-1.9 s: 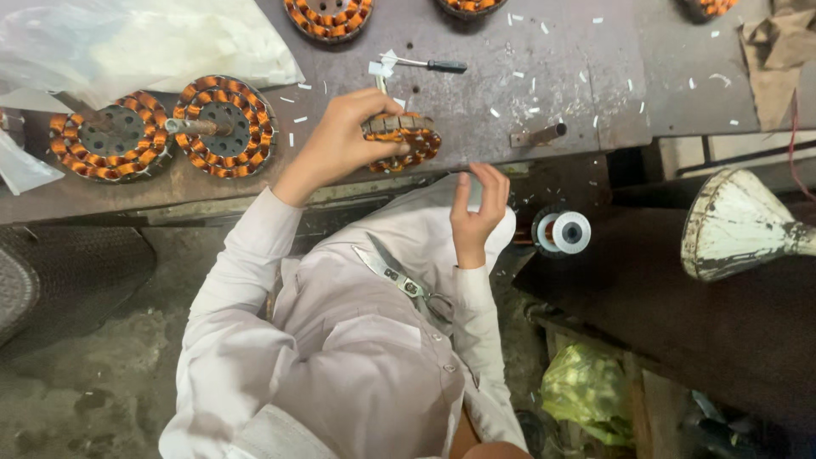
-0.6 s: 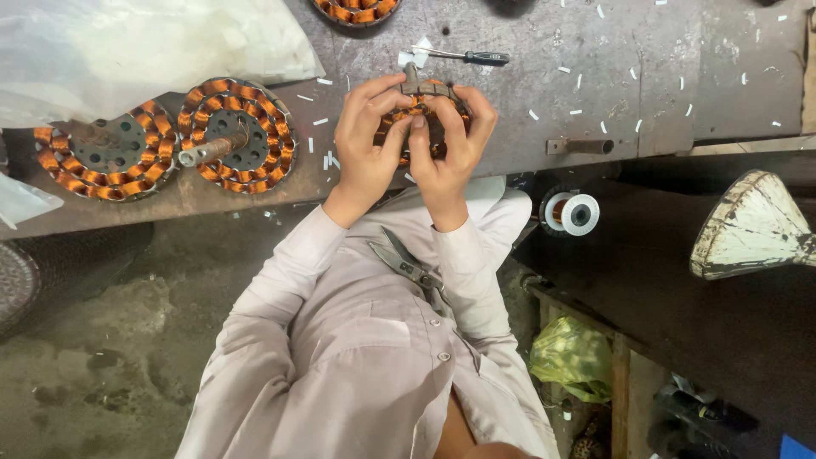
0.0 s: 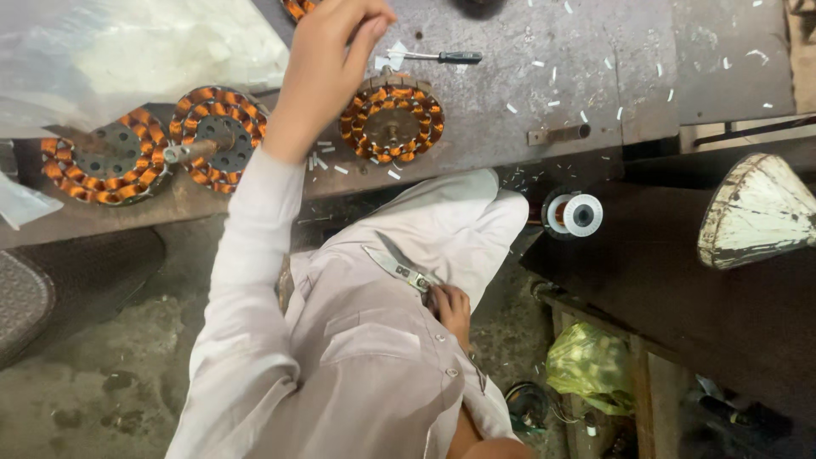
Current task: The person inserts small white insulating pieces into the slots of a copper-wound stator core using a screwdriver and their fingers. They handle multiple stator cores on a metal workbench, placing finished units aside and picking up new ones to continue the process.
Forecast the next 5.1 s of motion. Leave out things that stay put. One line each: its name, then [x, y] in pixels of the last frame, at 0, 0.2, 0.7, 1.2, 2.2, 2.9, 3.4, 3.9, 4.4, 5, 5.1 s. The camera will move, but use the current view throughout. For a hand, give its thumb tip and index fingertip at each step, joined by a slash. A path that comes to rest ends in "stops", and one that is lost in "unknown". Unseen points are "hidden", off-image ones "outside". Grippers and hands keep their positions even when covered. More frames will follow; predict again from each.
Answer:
copper-wound stator core with shaft: [391, 121] [391, 121] [391, 121] [383, 119] [337, 142] [346, 151] [355, 148] [343, 153] stops
small white insulating piece: hidden hidden hidden hidden [394, 97] [395, 106] [399, 114] [372, 161] [368, 163] stops
left hand: [381, 24]/[382, 19] [405, 24]/[411, 22] [399, 59]/[410, 38] [400, 103]/[384, 69] [351, 155]/[336, 129] [366, 167]/[352, 124] [368, 168]/[358, 131] [356, 170]/[352, 142] stops
right hand: [426, 300]/[433, 281] [424, 306]/[437, 284] [434, 308]/[439, 293] [430, 284]/[438, 268] [400, 108]/[399, 96] [403, 109]/[400, 103] [403, 110]/[400, 102] [388, 169]/[380, 163] [385, 169]/[377, 164] [372, 168]/[367, 164] [374, 167]/[370, 165]

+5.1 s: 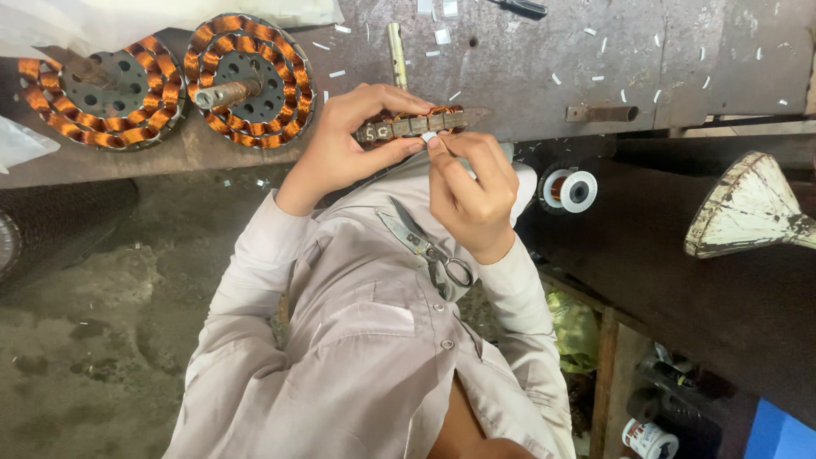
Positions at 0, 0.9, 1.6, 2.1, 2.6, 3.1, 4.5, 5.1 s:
copper-wound stator core with shaft: [411, 126] [422, 124] [410, 131] [415, 155] [427, 181] [428, 173] [432, 134] [460, 121]
small white insulating piece: [428, 136] [445, 127] [427, 142] [429, 164] [442, 184] hidden [432, 146] [484, 122]
small white insulating piece: [442, 36] [442, 36] [442, 36] [442, 36] [442, 36] [442, 36] [451, 38] [519, 122]
left hand: [419, 146]/[417, 114] [428, 138]/[435, 108] [413, 144]/[421, 120] [436, 177]/[426, 140] [444, 198]/[435, 166] [447, 193]/[435, 159] [444, 165]/[427, 127] [472, 144]/[463, 105]
right hand: [435, 148]/[435, 146] [434, 146]/[438, 129] [447, 163]/[430, 155] [422, 167]/[438, 121] [428, 189]/[447, 149] [432, 183]/[450, 147] [457, 46]/[461, 30] [520, 129]/[523, 121]

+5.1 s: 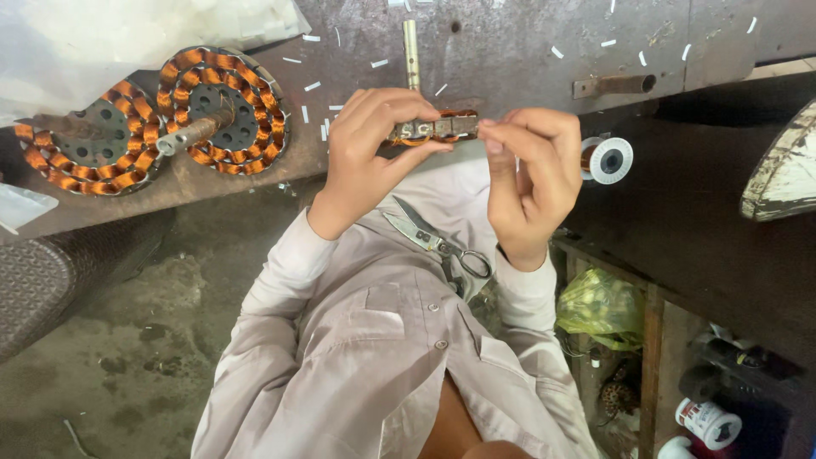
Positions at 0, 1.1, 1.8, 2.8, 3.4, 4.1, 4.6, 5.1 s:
copper-wound stator core with shaft: [427, 130] [427, 123] [428, 122] [435, 117] [438, 108] [437, 115] stops
small white insulating piece: [485, 128] [449, 141] [456, 132] [466, 123] [467, 110] [465, 130] [467, 126] [466, 121]
left hand: [446, 150]/[425, 114] [413, 143]/[427, 134] [424, 141]/[441, 134] [436, 133]/[421, 141] [441, 131]/[435, 108] [453, 136]/[451, 97] [454, 135]/[457, 98] [454, 129]/[458, 96]
right hand: [489, 134]/[490, 126] [458, 147]/[460, 146] [476, 149]/[464, 139] [461, 147]/[465, 120] [480, 142]/[471, 114] [467, 139]/[472, 141] [469, 139]/[467, 137] [466, 139]/[463, 120]

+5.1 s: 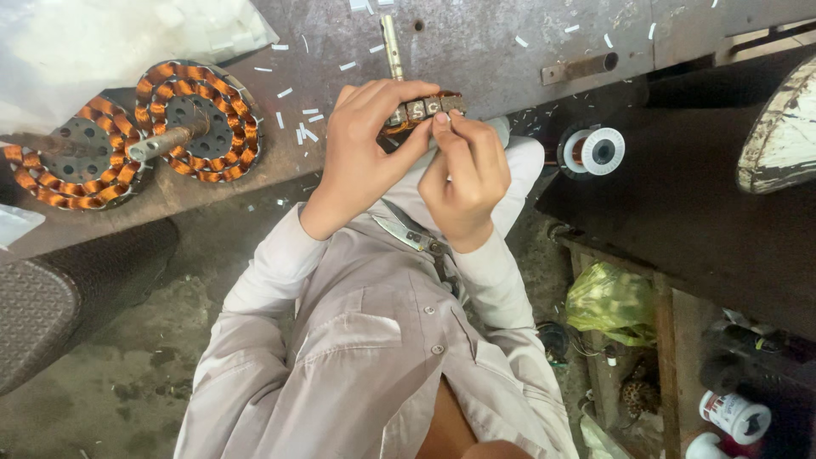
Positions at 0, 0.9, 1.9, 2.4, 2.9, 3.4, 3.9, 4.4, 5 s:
copper-wound stator core with shaft: [412, 112] [419, 115] [414, 113] [410, 109] [413, 114] [419, 113] [422, 119] [424, 113] [412, 144]
small white insulating piece: [442, 115] [446, 127] [441, 119] [438, 115] [436, 117] [436, 119] [436, 129] [440, 122] [418, 160]
left hand: [432, 124]/[431, 90] [437, 133]/[436, 95] [436, 126]/[435, 93] [429, 123]/[433, 89] [430, 129]/[431, 95] [424, 143]/[429, 101] [422, 141]/[429, 99] [427, 130]/[438, 97] [425, 175]/[410, 130]
right hand: [447, 133]/[439, 114] [449, 130]/[457, 132] [466, 138]/[450, 125] [451, 137]/[439, 121] [441, 135]/[435, 124] [435, 134]/[431, 127] [444, 150]/[440, 131] [453, 143]/[445, 134] [419, 178]/[446, 108]

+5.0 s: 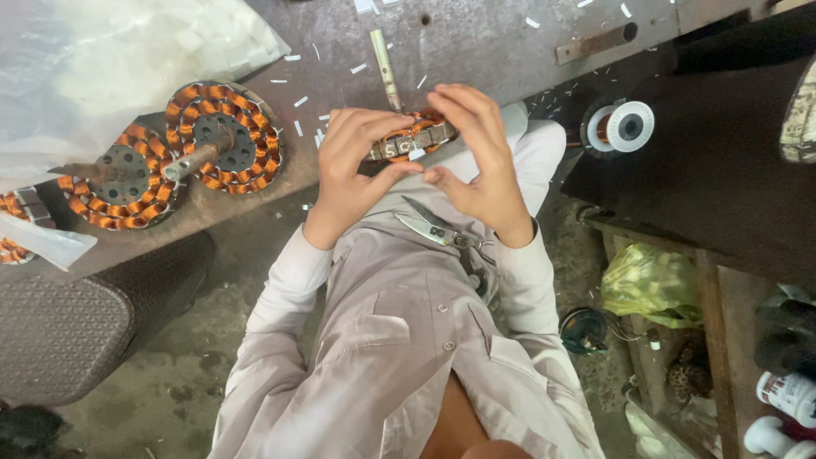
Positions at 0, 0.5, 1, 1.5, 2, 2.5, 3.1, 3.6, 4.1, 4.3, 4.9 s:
copper-wound stator core with shaft: [408, 138] [403, 146] [404, 145] [407, 147] [412, 144] [421, 105] [412, 104] [409, 87] [415, 84] [424, 88] [430, 91]
small white insulating piece: [416, 153] [415, 171] [418, 175] hidden hidden hidden hidden hidden hidden hidden hidden
small white insulating piece: hidden hidden hidden hidden hidden hidden hidden outside outside [470, 69] [443, 107]
left hand: [424, 167]/[404, 123] [420, 179]/[406, 147] [431, 186]/[407, 151] [437, 196]/[413, 159] [445, 185]/[421, 140] [418, 121]/[404, 116] [409, 121]/[395, 124] [408, 101]/[387, 101] [416, 98]/[393, 97] [416, 109]/[407, 108] [434, 123]/[413, 104]
right hand: [416, 171]/[439, 98] [402, 201]/[420, 132] [411, 205]/[425, 141] [418, 215]/[427, 146] [426, 190]/[441, 126] [437, 125]/[441, 111] [481, 103]/[460, 94] outside outside [492, 78]/[491, 64] [462, 118]/[455, 113]

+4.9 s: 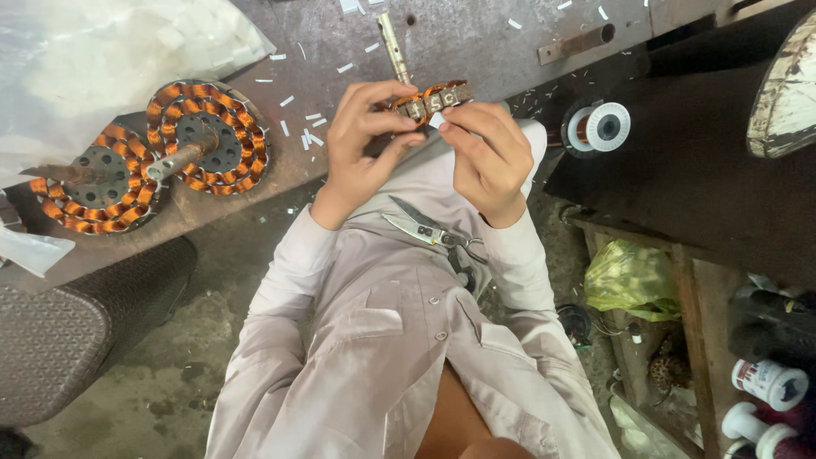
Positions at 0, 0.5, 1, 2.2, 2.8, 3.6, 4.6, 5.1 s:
copper-wound stator core with shaft: [423, 105] [412, 114] [418, 110] [424, 97] [428, 98] [442, 94] [444, 80] [442, 89]
small white insulating piece: [436, 120] [433, 124] [435, 117] [441, 110] [448, 105] [457, 98] [463, 86] [466, 89]
left hand: [427, 135]/[407, 116] [421, 136]/[417, 95] [427, 129]/[423, 91] [424, 111]/[433, 74] [437, 114]/[443, 78] [457, 101]/[448, 79] [468, 88]/[462, 64] [459, 95]/[459, 69]
right hand: [454, 130]/[447, 126] [453, 126]/[450, 130] [450, 133]/[440, 127] [454, 149]/[449, 126] [443, 131]/[446, 123] [451, 117]/[453, 113] [463, 106]/[462, 104] [467, 111]/[464, 92]

